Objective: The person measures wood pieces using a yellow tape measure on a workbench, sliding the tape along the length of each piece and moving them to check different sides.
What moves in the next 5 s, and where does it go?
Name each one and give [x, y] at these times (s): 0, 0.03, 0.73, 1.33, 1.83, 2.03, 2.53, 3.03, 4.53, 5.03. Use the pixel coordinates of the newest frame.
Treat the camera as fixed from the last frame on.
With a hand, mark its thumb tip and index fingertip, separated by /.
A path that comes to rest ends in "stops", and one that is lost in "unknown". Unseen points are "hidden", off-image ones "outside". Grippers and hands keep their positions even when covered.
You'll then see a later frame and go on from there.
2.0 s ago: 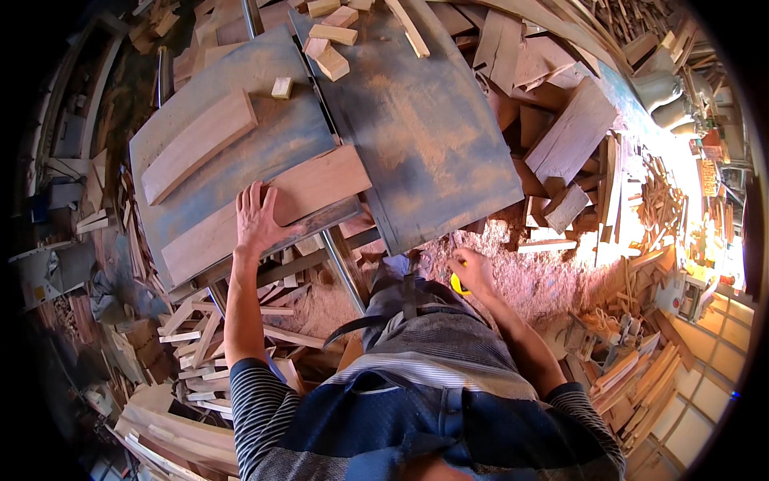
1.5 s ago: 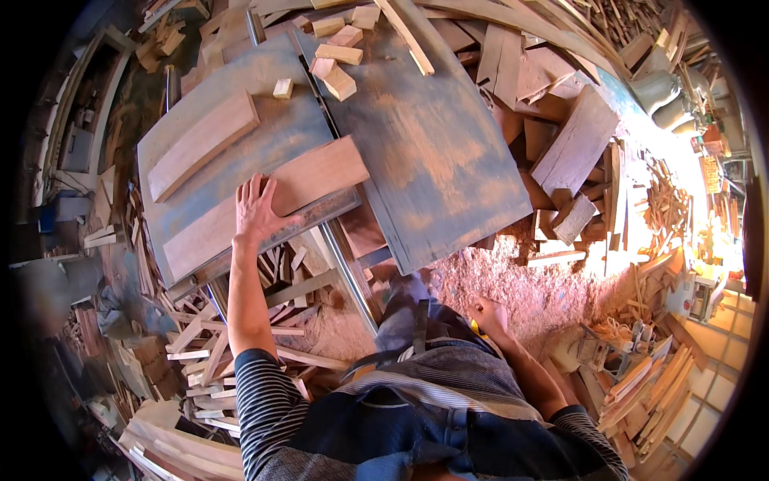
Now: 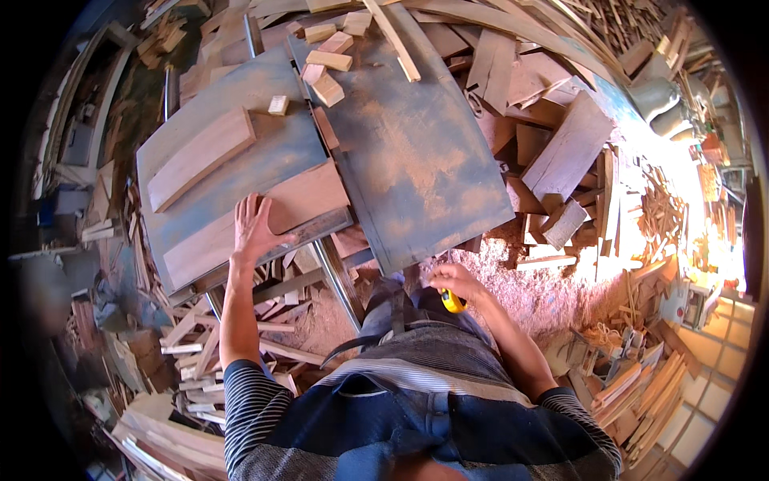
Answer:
long wooden plank: [257, 220] [258, 228] [282, 294] [271, 286] [273, 287] [277, 289] [285, 327] [295, 352] [316, 363] [350, 394]
yellow tape measure: [452, 299] [448, 297] [393, 271] [387, 237] [387, 240] [391, 237] [410, 313] [403, 367] [425, 401] hidden
left hand: [292, 240]/[268, 198] [293, 246]/[269, 204] [320, 305]/[291, 274] [377, 373]/[358, 373] [374, 355]/[358, 347] [363, 340]/[345, 331] [275, 339]/[270, 335] [250, 342]/[250, 341] [243, 367]/[253, 340] [262, 402]/[275, 384]
right hand: [429, 284]/[427, 281] [426, 283]/[424, 280] [362, 261]/[366, 224] [356, 248]/[358, 220] [360, 255]/[359, 227] [365, 254]/[363, 226] [386, 313]/[377, 289] [392, 367]/[384, 349] [396, 398]/[391, 365] [447, 389]/[448, 367]

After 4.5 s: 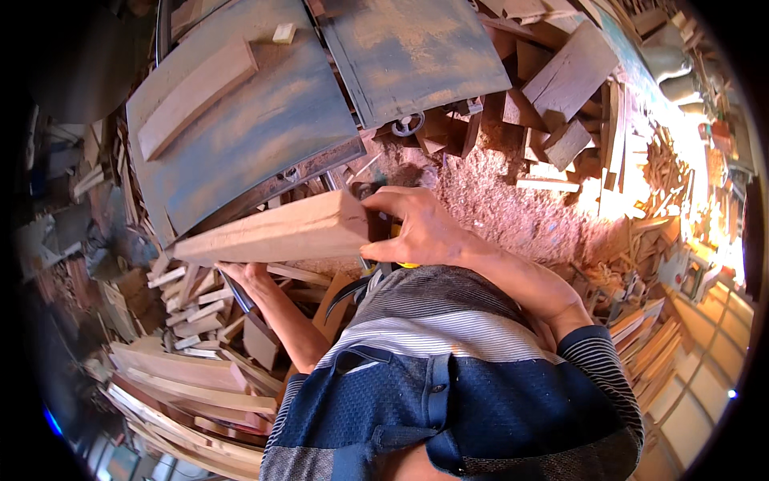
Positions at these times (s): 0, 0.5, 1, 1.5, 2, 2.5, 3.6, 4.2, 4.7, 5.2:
long wooden plank: [282, 232] [315, 260] [416, 249] [435, 232] [507, 180] [553, 155] [530, 148] [529, 143] [523, 138] [524, 149]
yellow tape measure: [408, 262] hidden hidden hidden [603, 260] [584, 279] [565, 280] [564, 280] [566, 280] [573, 287]
left hand: [209, 257]/[223, 228] [218, 287]/[236, 265] [291, 262]/[317, 240] [315, 243]/[340, 208] [436, 149]/[439, 139] [521, 110]/[514, 112] [510, 187]/[508, 186] [510, 184]/[508, 182] [513, 134]/[513, 138] [513, 126]/[509, 128]
right hand: [370, 253]/[365, 209] [439, 250]/[439, 208] [539, 248]/[545, 212] [553, 252]/[562, 218] [603, 230]/[597, 212] [599, 240]/[582, 239] [576, 241]/[568, 248] [577, 244]/[566, 247] [582, 245]/[571, 248] [595, 254]/[585, 248]

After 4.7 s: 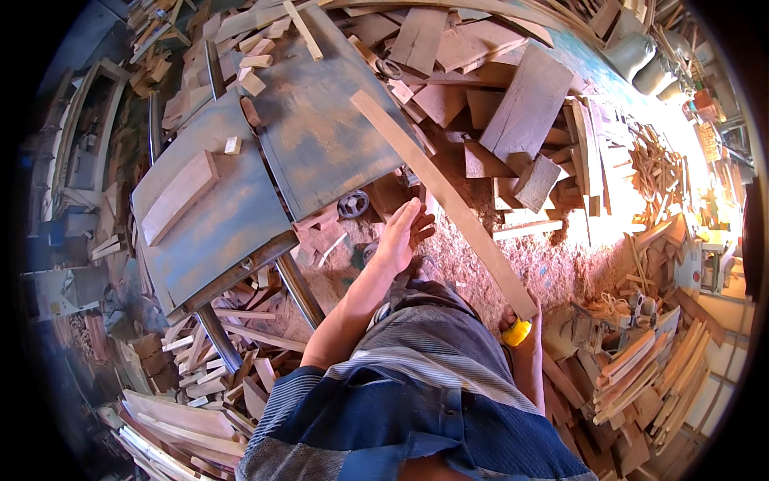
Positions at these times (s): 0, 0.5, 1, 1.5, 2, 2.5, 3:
long wooden plank: [447, 198] [432, 213] [429, 224] [429, 224] [469, 264] [418, 288] [367, 267]
yellow tape measure: [517, 332] [511, 341] [499, 348] [501, 350] [577, 348] [513, 342] [438, 325]
left hand: [414, 202]/[423, 205] [413, 194]/[421, 195] [407, 203]/[415, 201] [416, 206]/[424, 206] [478, 273]/[477, 265] [399, 275]/[399, 278] [345, 242]/[345, 247]
right hand: [532, 291]/[518, 297] [534, 301]/[524, 297] [518, 312]/[510, 311] [522, 314]/[512, 311] [586, 312]/[578, 309] [503, 312]/[500, 317] [426, 298]/[425, 306]

